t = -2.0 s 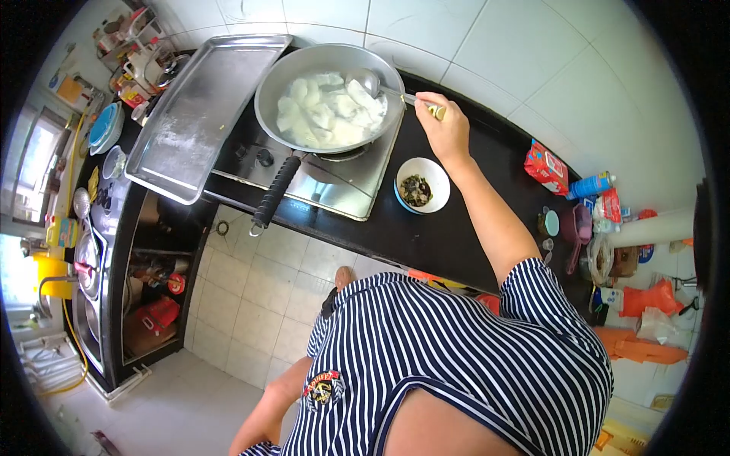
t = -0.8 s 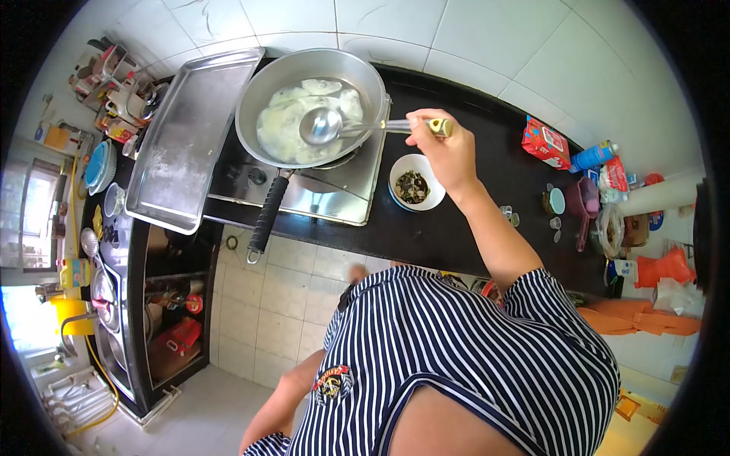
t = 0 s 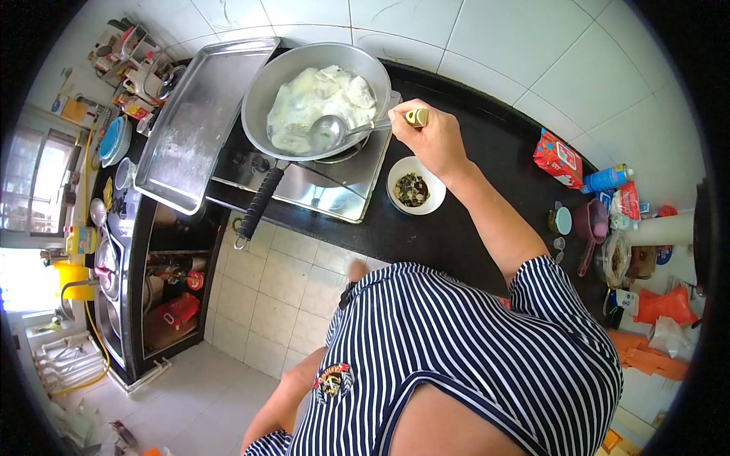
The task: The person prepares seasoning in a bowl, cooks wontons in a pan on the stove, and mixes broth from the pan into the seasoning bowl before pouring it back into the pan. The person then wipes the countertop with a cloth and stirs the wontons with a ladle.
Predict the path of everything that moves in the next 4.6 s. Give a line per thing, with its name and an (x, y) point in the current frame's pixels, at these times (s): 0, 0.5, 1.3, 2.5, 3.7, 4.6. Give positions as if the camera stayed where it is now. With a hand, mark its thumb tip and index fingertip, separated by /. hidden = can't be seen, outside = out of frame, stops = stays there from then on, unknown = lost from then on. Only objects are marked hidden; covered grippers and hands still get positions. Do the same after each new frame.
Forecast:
metal ladle with yellow handle: (367, 127) (372, 123) (372, 118) (412, 99) (413, 88) (396, 57)
blue bowl with white interior: (416, 186) (416, 186) (416, 186) (395, 216) (315, 73) (305, 101)
left hand: (349, 368)/(354, 355) (348, 370)/(355, 360) (329, 353)/(323, 349) (377, 242)/(375, 224) (298, 107)/(320, 60) (287, 92)/(277, 107)
right hand: (393, 114)/(398, 114) (395, 101)/(397, 112) (417, 101)/(413, 109) (447, 82)/(441, 93) (444, 73)/(439, 84) (425, 34)/(422, 49)

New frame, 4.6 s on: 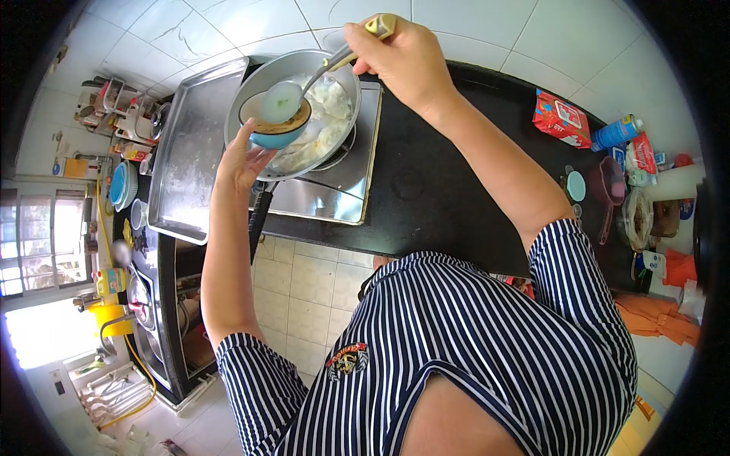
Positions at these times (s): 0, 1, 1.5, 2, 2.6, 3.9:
metal ladle with yellow handle: (326, 66) (350, 59) (373, 74) (374, 86) (336, 90) (341, 62)
blue bowl with white interior: (275, 121) (249, 130) (254, 126) (246, 109) (221, 122) (246, 130)
left hand: (254, 119)/(253, 132) (231, 139)/(229, 139) (253, 134)/(223, 120) (254, 144)/(237, 99) (234, 139)/(186, 127) (235, 131)/(214, 139)
right hand: (347, 32)/(355, 46) (386, 81)/(385, 61) (406, 90)/(404, 75) (393, 97)/(386, 84) (351, 103)/(343, 95) (375, 26)/(378, 44)

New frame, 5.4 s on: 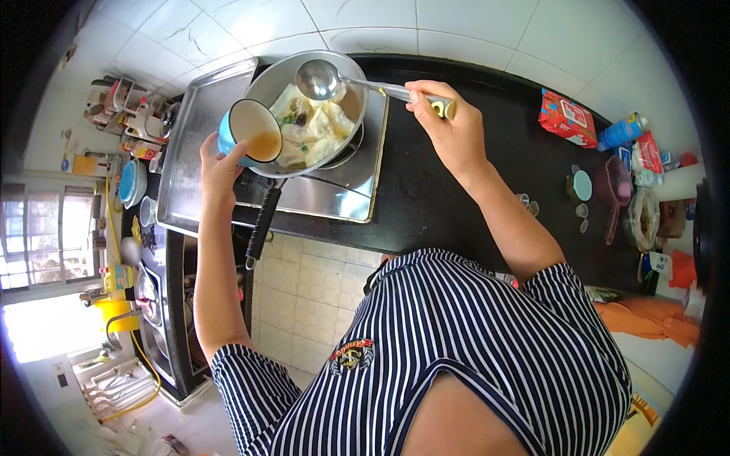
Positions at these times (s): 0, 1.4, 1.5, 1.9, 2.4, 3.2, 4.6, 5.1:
metal ladle with yellow handle: (374, 87) (391, 87) (366, 106) (314, 118) (298, 117) (285, 148) (325, 116) (316, 116)
blue bowl with white interior: (250, 133) (455, 178) (454, 183) (449, 179) stops
left hand: (245, 143)/(220, 134) (440, 185)/(442, 173) (443, 187)/(446, 172) (420, 197)/(419, 194) (343, 332)/(343, 329) (324, 323)/(323, 319) (330, 318)/(328, 313) (335, 317)/(335, 314)
right hand: (415, 95)/(413, 87) (445, 124)/(444, 104) (416, 142)/(407, 130) (346, 148)/(335, 137) (331, 139)/(318, 131) (322, 169)/(308, 161) (362, 149)/(349, 139) (354, 148)/(342, 139)

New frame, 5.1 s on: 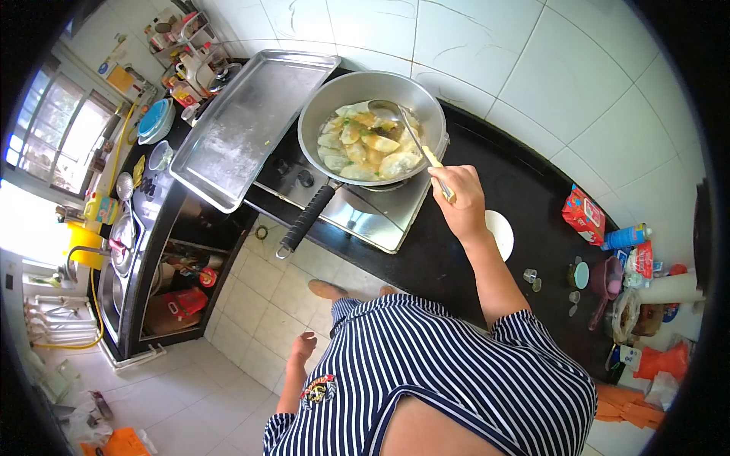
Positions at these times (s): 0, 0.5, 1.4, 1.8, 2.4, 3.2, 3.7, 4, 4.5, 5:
metal ladle with yellow handle: (417, 139) (405, 138) (388, 146) (440, 175) (405, 174) (444, 146) (477, 146) (476, 147) (469, 149) (465, 149)
left hand: (314, 336)/(313, 332) (316, 332)/(314, 327) (313, 333)/(311, 326) (316, 329)/(315, 325) (319, 331)/(318, 325) (317, 330)/(317, 326) (319, 332)/(318, 324) (316, 334)/(316, 328) (320, 336)/(320, 328) (313, 321)/(308, 328)
right hand: (436, 182)/(435, 170) (428, 175)/(429, 163) (422, 181)/(413, 173) (484, 231)/(478, 222) (438, 223)/(429, 215) (468, 199)/(470, 186) (501, 212)/(506, 200) (499, 211)/(505, 200) (496, 211)/(498, 200) (491, 211)/(494, 199)

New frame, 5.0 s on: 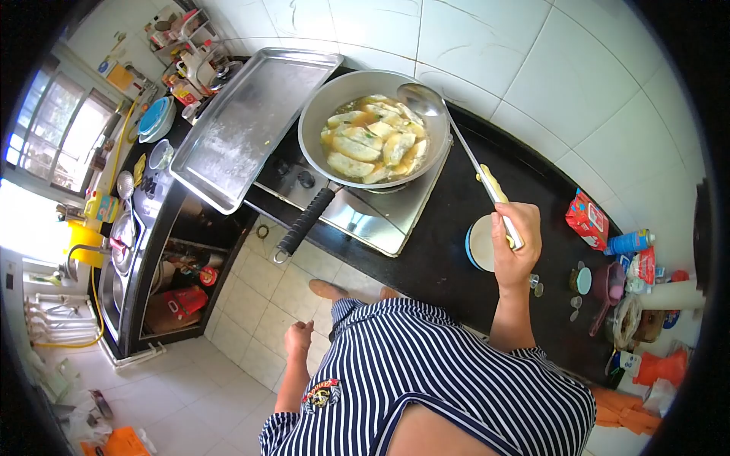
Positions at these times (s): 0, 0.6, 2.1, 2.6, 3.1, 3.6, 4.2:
metal ladle with yellow handle: (470, 154) (460, 158) (461, 165) (447, 160) (442, 171) (437, 179) (425, 186)
left hand: (312, 322)/(308, 329) (323, 332)/(323, 331) stops
right hand: (496, 218)/(500, 206) (492, 215)/(492, 204) (483, 216)/(488, 205) (467, 197)/(469, 188) (473, 204)/(475, 195) (471, 211)/(472, 205) (459, 222)/(458, 213)

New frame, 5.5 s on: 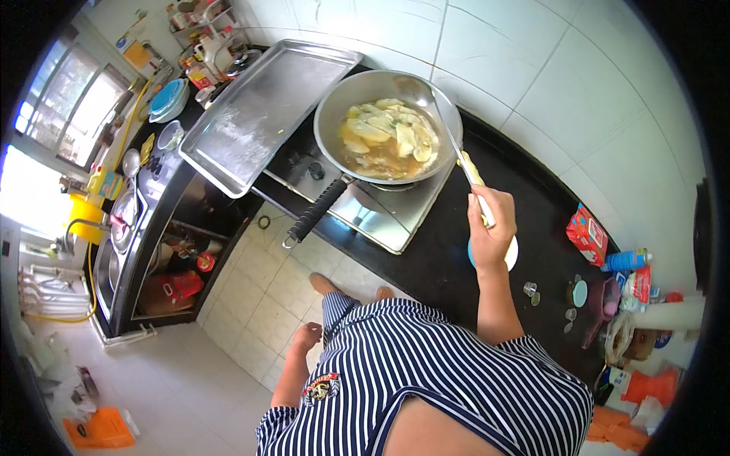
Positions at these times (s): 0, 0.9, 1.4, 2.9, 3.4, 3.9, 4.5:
metal ladle with yellow handle: (452, 139) (438, 156) (424, 179) (399, 174) (164, 178) (129, 141) (132, 115)
left hand: (320, 328)/(319, 327) (293, 409)/(305, 396) (305, 419)/(315, 409) (283, 426)/(289, 421) (234, 409)/(242, 407) (186, 347)/(194, 347) (135, 196)/(135, 189)
right hand: (471, 198)/(476, 187) (471, 227)/(479, 211) (456, 248)/(463, 233) (468, 219)/(468, 206) (182, 222)/(193, 208) (135, 153)/(140, 150) (124, 127)/(129, 124)

